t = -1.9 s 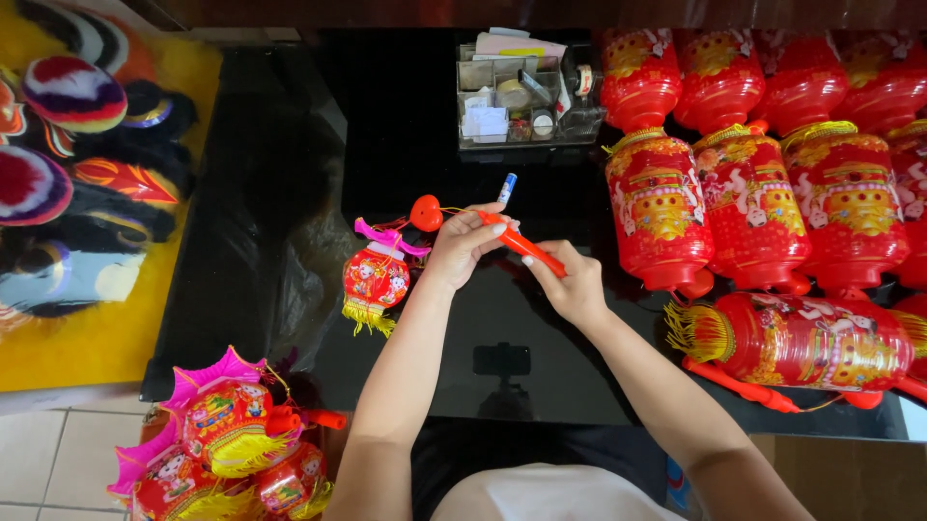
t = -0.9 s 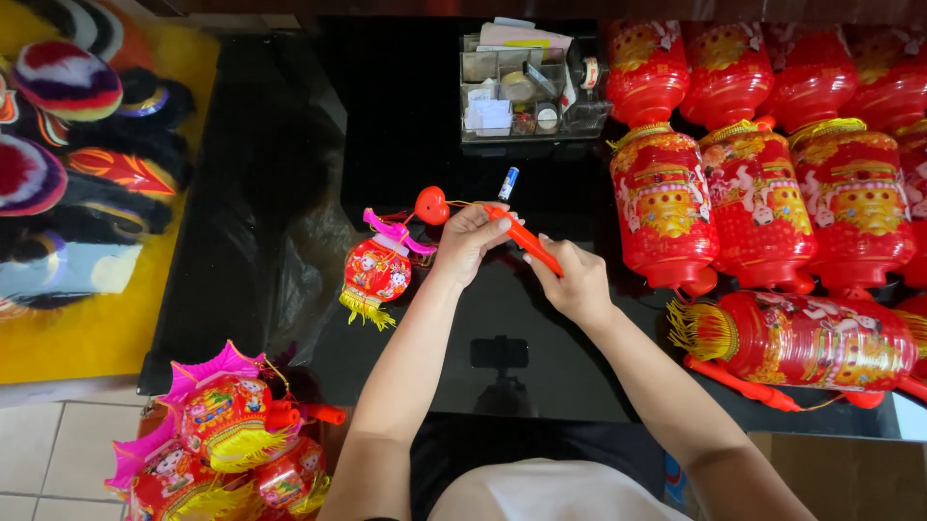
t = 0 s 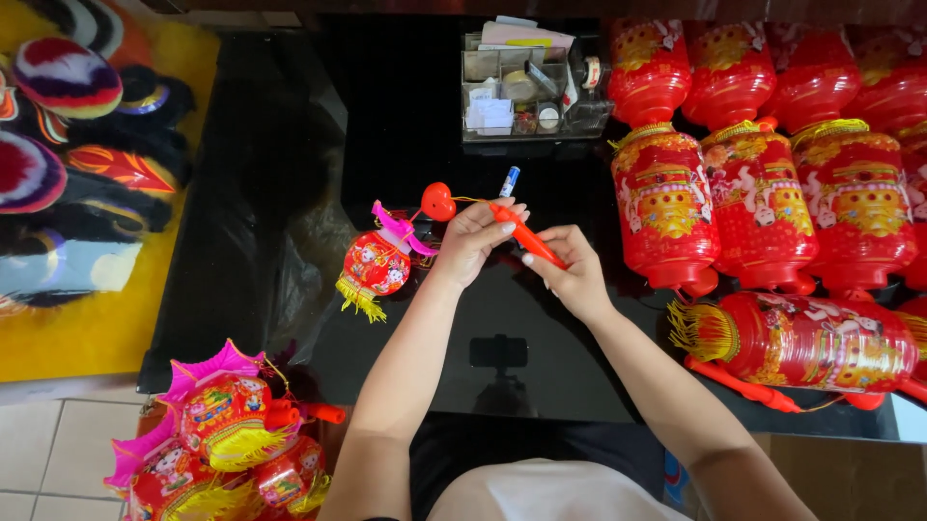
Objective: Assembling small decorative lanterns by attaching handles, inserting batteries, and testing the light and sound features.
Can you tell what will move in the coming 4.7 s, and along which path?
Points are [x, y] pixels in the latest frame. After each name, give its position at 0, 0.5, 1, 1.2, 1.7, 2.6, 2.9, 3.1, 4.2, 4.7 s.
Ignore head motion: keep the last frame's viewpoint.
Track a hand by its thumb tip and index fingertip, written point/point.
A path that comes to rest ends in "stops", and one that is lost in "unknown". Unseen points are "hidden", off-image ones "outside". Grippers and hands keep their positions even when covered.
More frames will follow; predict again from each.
small round lantern with pink top and red handle: [377, 262] [376, 262] [376, 262] [376, 261] [367, 261] outside outside outside outside outside
left hand: [514, 227]/[512, 198] [515, 227]/[512, 200] [517, 229]/[515, 201] [518, 229]/[515, 201] [524, 255]/[515, 217] outside outside outside outside outside
right hand: [528, 260]/[539, 236] [532, 253]/[536, 243] [539, 247]/[530, 238] [525, 262]/[531, 226] [546, 254]/[534, 249] [289, 417]/[272, 402] outside outside [393, 346]/[382, 319] [616, 254]/[622, 239]

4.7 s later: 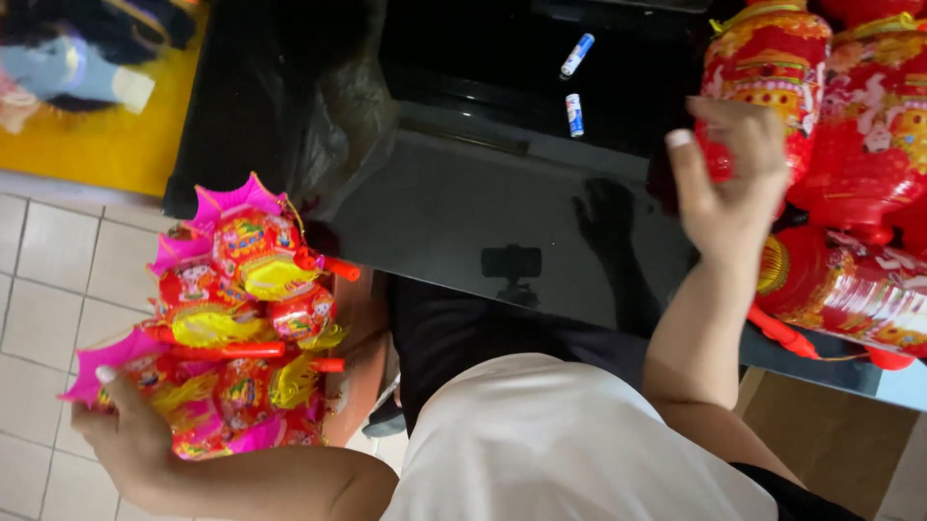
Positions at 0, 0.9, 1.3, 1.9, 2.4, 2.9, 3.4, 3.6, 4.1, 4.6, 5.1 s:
small round lantern with pink top and red handle: [133, 379] [112, 375] [112, 375] [112, 375] [112, 375] [112, 375] hidden hidden hidden hidden hidden
large red cylindrical lantern: [763, 94] [740, 97] [886, 75] [842, 107] [640, 138] [607, 175] [626, 112] [620, 119] [618, 117] [621, 116] [658, 91]
red tube handle of the cylindrical lantern: hidden hidden [732, 219] [617, 223] [559, 212] [498, 200] [533, 173] [527, 170] [528, 158] [527, 151] [531, 135]
left hand: [98, 369]/[85, 399] [225, 256]/[67, 271] [577, 222]/[527, 117] [605, 291]/[616, 258] [569, 359]/[583, 305] [539, 105]/[558, 25] [561, 62]/[578, 60] [558, 52]/[575, 65] [539, 37]/[583, 41] [525, 35]/[583, 33] [556, 54]/[606, 57]
right hand: [683, 127]/[696, 109] [700, 138]/[860, 53] [794, 168]/outside [797, 251]/[899, 120] [621, 302]/[766, 119] [602, 238]/[692, 45] [605, 163]/[651, 14] [611, 153]/[649, 16] [633, 128]/[639, 27] [645, 112]/[626, 54] [668, 94]/[627, 57]

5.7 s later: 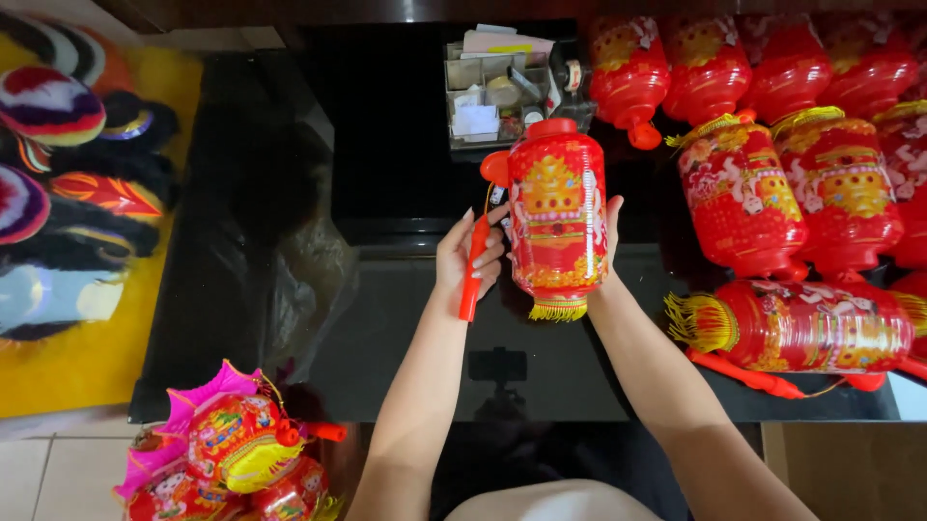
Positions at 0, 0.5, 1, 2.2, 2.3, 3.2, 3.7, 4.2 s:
large red cylindrical lantern: [558, 217] [550, 221] [539, 224] [529, 231] [529, 236] [569, 234] [572, 239] [581, 243]
red tube handle of the cylindrical lantern: [474, 271] [479, 259] [477, 255] [472, 248] [469, 253] [513, 267] [507, 273] [513, 275]
left hand: [472, 211]/[507, 207] [475, 199]/[507, 193] [468, 200]/[496, 190] [458, 201]/[485, 190] [454, 204]/[481, 193] [510, 210]/[527, 194] [504, 222]/[516, 201] [562, 291]/[532, 205]
right hand: [585, 212]/[534, 205] [592, 212]/[535, 214] [597, 205]/[535, 213] [586, 218]/[521, 224] [587, 222]/[522, 227] [632, 226]/[567, 229] [634, 228]/[571, 232] [601, 297]/[589, 214]

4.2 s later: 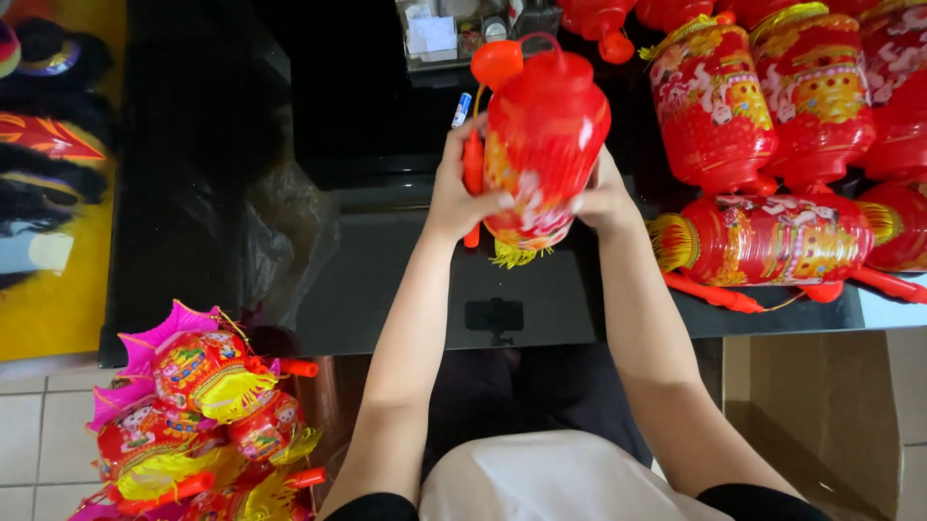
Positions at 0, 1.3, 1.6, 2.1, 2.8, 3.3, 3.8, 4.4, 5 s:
large red cylindrical lantern: [542, 152] [522, 226] [519, 231] [520, 227] [490, 213] [488, 247] [439, 283] [375, 249] [329, 240]
red tube handle of the cylindrical lantern: [472, 191] [453, 310] [458, 329] [464, 292] [472, 316] [523, 280] [567, 249] [537, 220] [526, 197]
left hand: [523, 205]/[490, 114] [535, 304]/[496, 171] [522, 308]/[472, 190] [455, 235]/[469, 200] [465, 267]/[488, 212] [446, 253]/[483, 212] [405, 233]/[457, 218] [373, 212]/[347, 223] [513, 180]/[508, 153]
right hand: [562, 207]/[551, 119] [528, 275]/[533, 213] [525, 282]/[528, 215] [533, 294]/[563, 185] [536, 311]/[557, 210] [509, 300]/[540, 223] [556, 246]/[559, 220] [540, 198]/[519, 194] [532, 206]/[525, 183]

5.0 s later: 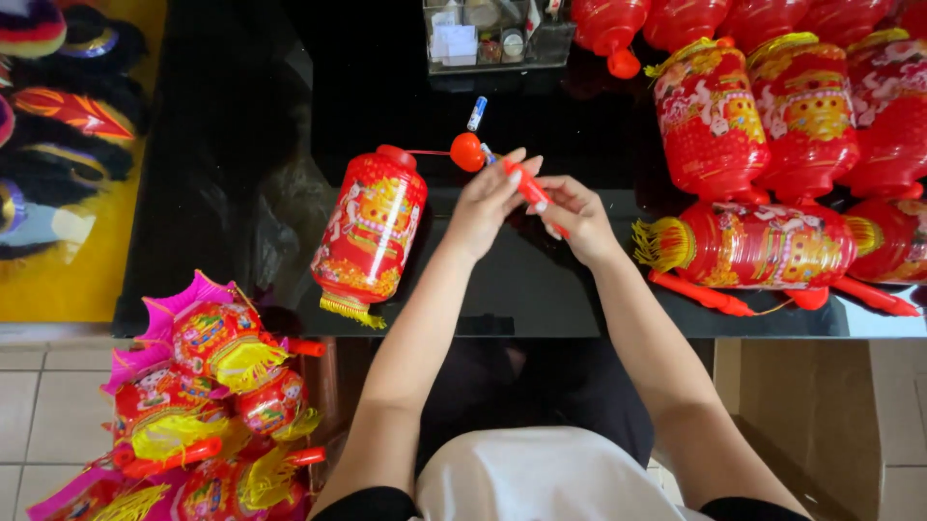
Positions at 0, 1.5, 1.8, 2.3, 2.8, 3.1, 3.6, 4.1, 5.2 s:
red tube handle of the cylindrical lantern: [533, 195] [513, 191] [518, 188] [514, 191] [504, 172] [449, 160] [478, 169] [497, 183] [467, 169]
blue and white AA battery: [477, 113] [477, 113] [477, 113] [477, 113] [477, 113] [477, 113] [477, 113] [477, 113] [512, 150]
blue and white AA battery: [488, 153] [488, 153] [488, 153] [488, 153] [488, 153] [488, 153] [507, 132] [522, 130] hidden
left hand: [522, 177]/[518, 154] [476, 163]/[477, 150] [476, 164]/[477, 150] [473, 165]/[474, 151] [437, 158]/[444, 152] [452, 155]/[444, 162] [486, 160]/[459, 173] [507, 178]/[476, 184] [478, 157]/[448, 174]
right hand: [538, 204]/[532, 183] [534, 202]/[531, 196] [538, 200]/[536, 182] [530, 203]/[535, 187] [509, 189]/[512, 178] [468, 179]/[465, 163] [507, 135]/[512, 116] [520, 132]/[522, 108] [508, 151]/[496, 125]

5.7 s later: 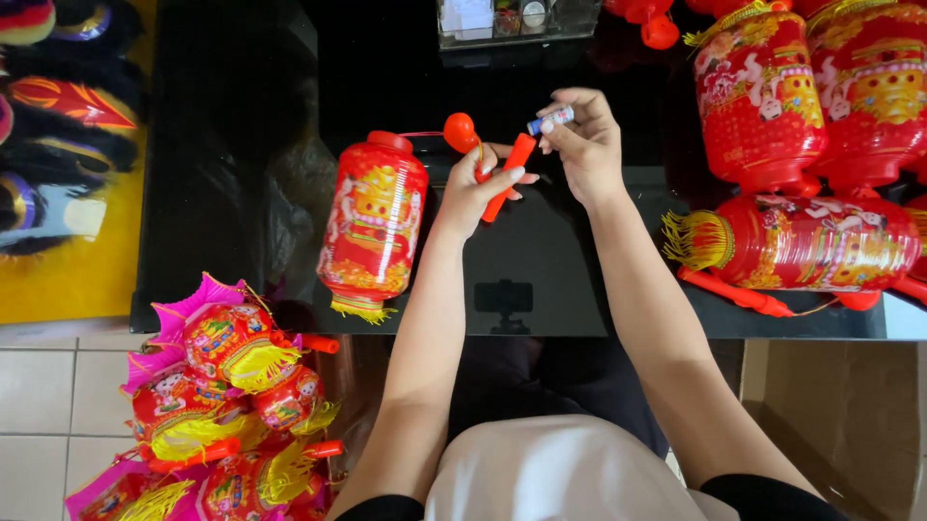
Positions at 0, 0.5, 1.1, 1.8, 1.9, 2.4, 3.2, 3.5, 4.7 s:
red tube handle of the cylindrical lantern: [507, 178] [503, 174] [524, 141] [519, 152] [522, 153] [531, 161] [534, 160] [533, 157] [538, 168]
left hand: [520, 169]/[482, 177] [516, 158]/[479, 169] [474, 123]/[467, 128] [482, 119]/[479, 108] [489, 122]/[485, 106] [500, 130]/[489, 117] [500, 135]/[497, 105] [500, 134]/[498, 105] [507, 141]/[507, 113]
right hand: [545, 123]/[557, 99] [529, 134]/[518, 103] [540, 171]/[530, 137] [522, 172]/[527, 147] [522, 173]/[529, 150] [527, 174]/[536, 157] [529, 170]/[530, 155] [534, 168]/[539, 149] [548, 152]/[537, 169]

